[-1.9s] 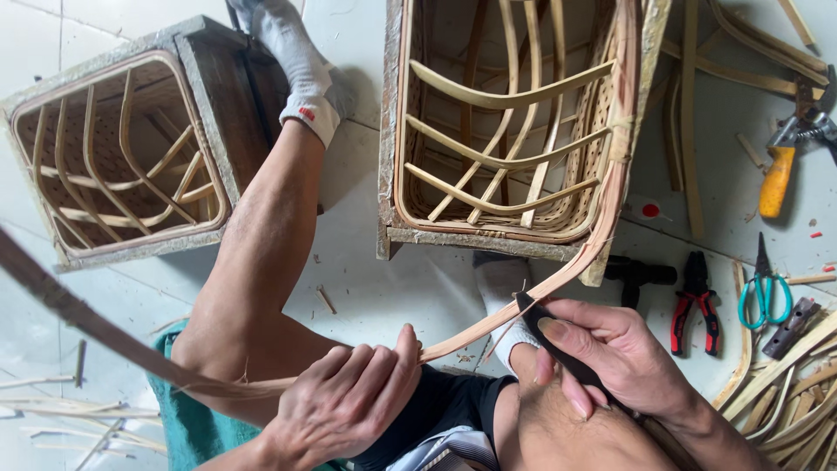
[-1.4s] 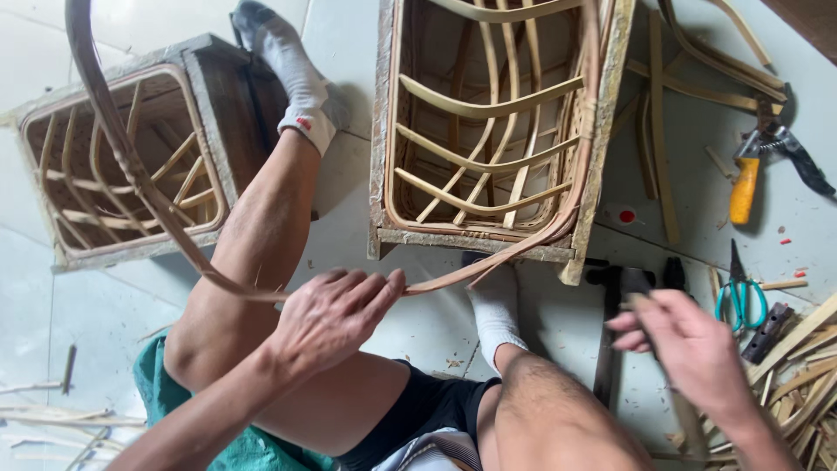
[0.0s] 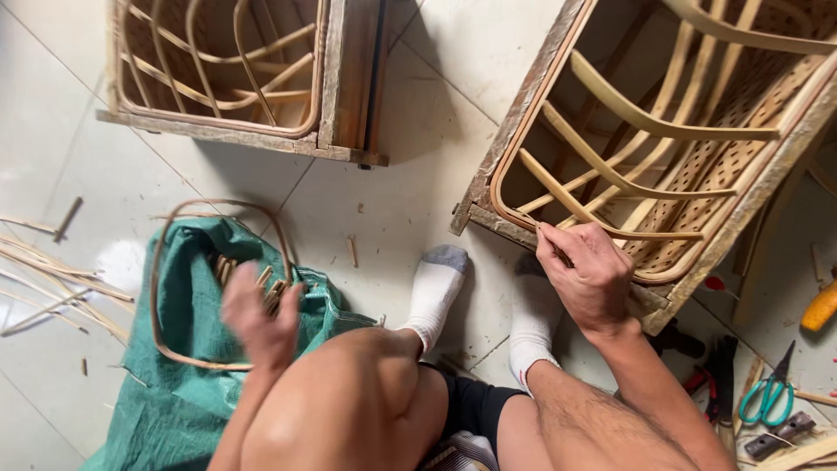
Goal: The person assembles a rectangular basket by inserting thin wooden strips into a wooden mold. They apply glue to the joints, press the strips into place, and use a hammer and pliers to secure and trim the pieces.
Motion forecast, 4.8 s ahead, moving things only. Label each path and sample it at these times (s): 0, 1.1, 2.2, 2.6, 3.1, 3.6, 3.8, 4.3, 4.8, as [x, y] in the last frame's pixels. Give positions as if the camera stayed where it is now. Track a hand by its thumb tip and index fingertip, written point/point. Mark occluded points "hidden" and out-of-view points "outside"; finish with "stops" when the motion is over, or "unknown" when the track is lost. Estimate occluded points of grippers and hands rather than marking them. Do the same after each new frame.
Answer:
bent rattan hoop: [222, 365] [205, 331] stops
glue bottle with red nozzle: [710, 283] [710, 283] [710, 283] [710, 283] [710, 283] [710, 283] [710, 283] [658, 299] [643, 282]
thin rattan sliver: [540, 226] [551, 227] [570, 245] [570, 246] [566, 243] [550, 240] [547, 237] [549, 235] [558, 241]
left hand: [296, 289]/[256, 266] [512, 259]/[525, 232] [521, 256]/[563, 231] [526, 258]/[565, 230] [527, 256]/[571, 230] [524, 255]/[574, 232] [521, 256]/[570, 235] [519, 259]/[560, 234] [528, 255]/[548, 224]
right hand: [544, 235]/[545, 226] [564, 237]/[566, 223] [601, 268]/[591, 243] [599, 265]/[588, 238] [597, 277]/[588, 239] [685, 328]/[739, 305] [675, 282]/[705, 266] [648, 321]/[674, 287] [647, 303]/[660, 265]

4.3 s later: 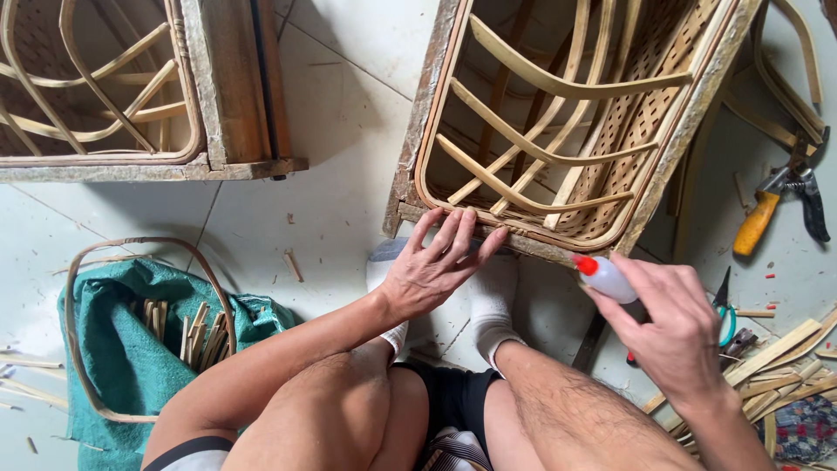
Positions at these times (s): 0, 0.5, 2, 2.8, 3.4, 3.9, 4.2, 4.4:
glue bottle with red nozzle: [607, 277] [590, 267] [545, 253] [509, 254] [489, 263] [508, 270] [614, 280] [597, 271]
left hand: [466, 259]/[501, 229] [474, 253]/[487, 222] [446, 245]/[457, 215] [414, 237]/[401, 219] [424, 222]/[406, 176] [423, 224]/[406, 179] [456, 267]/[461, 250] [476, 267]/[491, 244]
right hand: [601, 298]/[621, 262] [598, 283]/[603, 245] [557, 272]/[556, 230] [521, 267]/[521, 230] [495, 272]/[504, 242] [510, 283]/[522, 250] [606, 294]/[624, 257] [599, 290]/[609, 253]

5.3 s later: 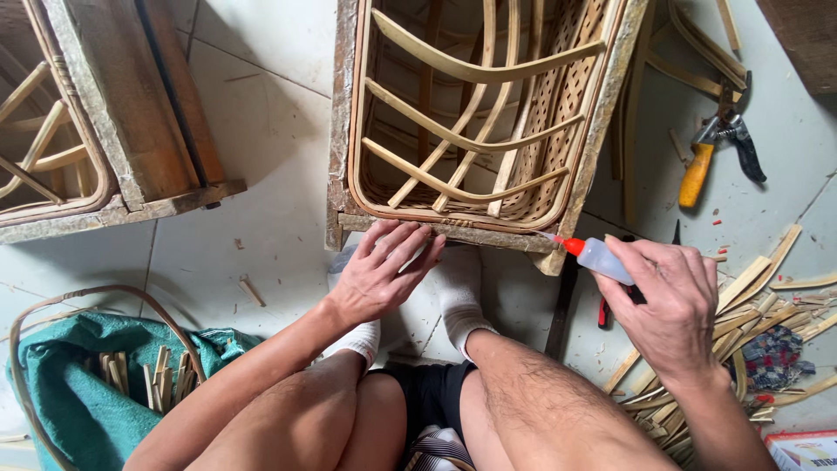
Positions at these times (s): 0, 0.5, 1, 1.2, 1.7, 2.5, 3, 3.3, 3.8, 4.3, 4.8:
bent rattan hoop: [92, 290] [92, 290] [92, 290] [92, 290] [92, 290] outside [169, 277] [195, 289] [203, 286] [195, 309] [173, 325]
dark-bladed knife: hidden hidden hidden hidden [615, 277] [575, 309] [516, 356] [499, 359] [522, 383] [514, 382] [508, 378]
glue bottle with red nozzle: [602, 259] [611, 230] [608, 211] [607, 205] [605, 190] stops
left hand: [428, 257]/[439, 241] [360, 284]/[363, 269] [227, 303]/[191, 309] [207, 306]/[207, 301] [167, 318]/[144, 326] [146, 344]/[155, 314] [327, 250]/[325, 208] [341, 290]/[354, 237] [341, 292]/[352, 249] [345, 308]/[360, 252] [334, 303]/[353, 256]
right hand: [601, 276]/[613, 242] [599, 249]/[599, 215] [509, 196]/[512, 162] [536, 178]/[550, 143] [703, 290]/[703, 285] [679, 301]/[672, 295] [486, 295]/[458, 272] [442, 287]/[424, 240] [466, 308]/[444, 256] [451, 311]/[429, 252] [443, 305]/[424, 270]

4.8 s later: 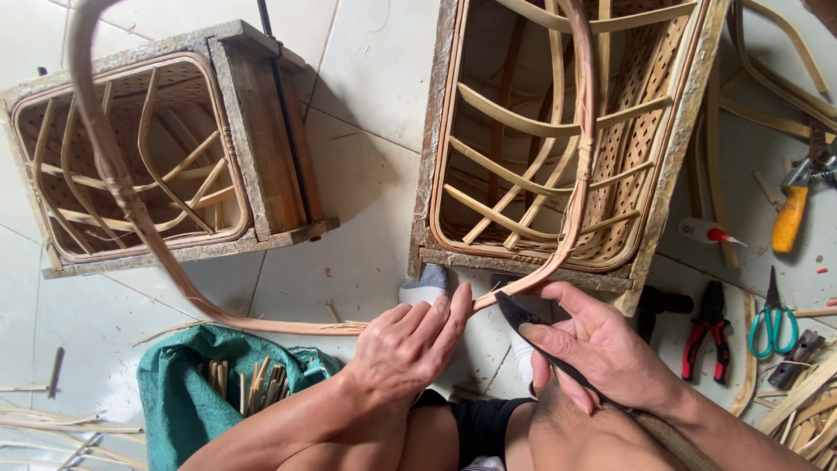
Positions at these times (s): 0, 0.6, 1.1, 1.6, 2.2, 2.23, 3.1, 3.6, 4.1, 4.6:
bent rattan hoop: [327, 328] [335, 310] [325, 307] [318, 307] [312, 275] [314, 272] [319, 322] [180, 451] [209, 409] [209, 409]
dark-bladed knife: [602, 399] [605, 376] [614, 371] [618, 381] [676, 405] [710, 407] [746, 363] [765, 341] stops
thin rattan sliver: hidden hidden hidden hidden hidden hidden [803, 325] [587, 287] [573, 284] [585, 300]
left hand: [444, 322]/[465, 283] [453, 312]/[464, 284] [452, 331]/[451, 302] [431, 345]/[439, 317] [394, 301]/[417, 278] [395, 301]/[418, 277] [375, 354]/[404, 320] [267, 385]/[254, 374] [529, 341]/[548, 315] [538, 304]/[532, 262]
right hand: [537, 332]/[517, 301] [564, 331]/[532, 302] [581, 325]/[547, 296] [581, 335]/[544, 308] [636, 373]/[618, 325] [655, 359]/[641, 322] [783, 308]/[771, 306] [583, 286]/[586, 278] [573, 281]/[576, 281] [572, 292]/[578, 286]

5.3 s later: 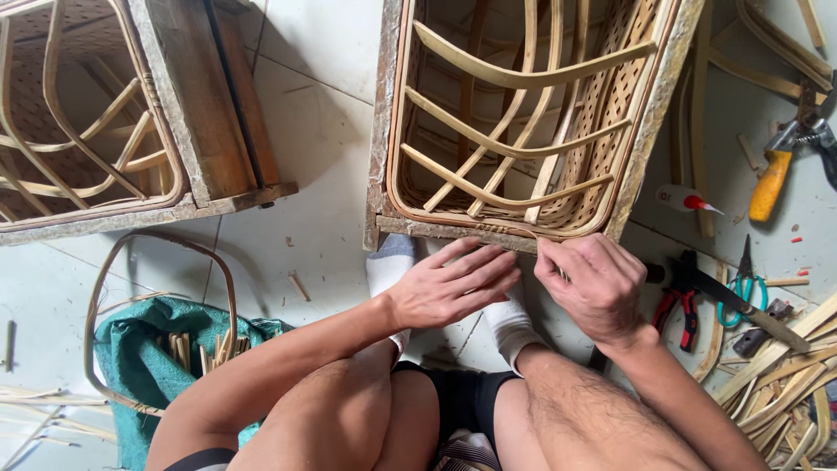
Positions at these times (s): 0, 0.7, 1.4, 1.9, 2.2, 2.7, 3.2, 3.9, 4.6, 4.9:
left hand: [489, 290]/[514, 270] [487, 289]/[501, 253] [486, 280]/[502, 247] [490, 303]/[498, 282] [503, 318]/[499, 284] [499, 289]/[506, 268] [495, 285]/[498, 263] [492, 283]/[506, 250] [491, 283]/[503, 248] [493, 286]/[503, 257]
right hand: [548, 248]/[547, 242] [548, 258]/[546, 250] [560, 258]/[544, 234] [552, 244]/[550, 236] [547, 260]/[543, 245] [553, 254]/[547, 241] [567, 253]/[552, 236] [578, 252]/[565, 233] [581, 264]/[564, 233] [577, 266]/[566, 234]

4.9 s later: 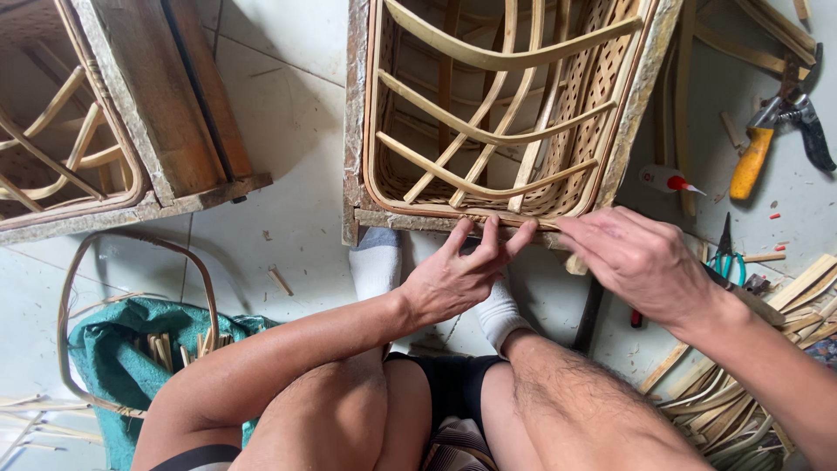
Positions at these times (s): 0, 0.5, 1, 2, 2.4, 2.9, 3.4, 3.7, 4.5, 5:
glue bottle with red nozzle: [663, 179] [663, 179] [663, 179] [619, 286] [605, 267] [609, 268] [606, 257] [597, 255] [590, 256] [583, 256]
thin rattan sliver: [541, 221] [540, 225] [536, 225] [528, 227] [526, 223] [522, 221] [519, 219] [517, 218] [508, 216] [507, 217]
left hand: [485, 276]/[495, 247] [496, 283]/[509, 255] [491, 273]/[506, 250] [493, 273]/[503, 249] [493, 271]/[506, 242] [493, 270]/[504, 239] [489, 276]/[503, 246] [488, 271]/[500, 239] [477, 277]/[490, 263] [475, 274]/[488, 261]
right hand: [571, 254]/[560, 222] [578, 254]/[559, 230] [691, 241]/[697, 224] [610, 301]/[630, 259] [613, 285]/[616, 245] [614, 285]/[620, 242] [609, 273]/[615, 232] [600, 275]/[604, 232] [594, 275]/[598, 233] [587, 272]/[593, 231]

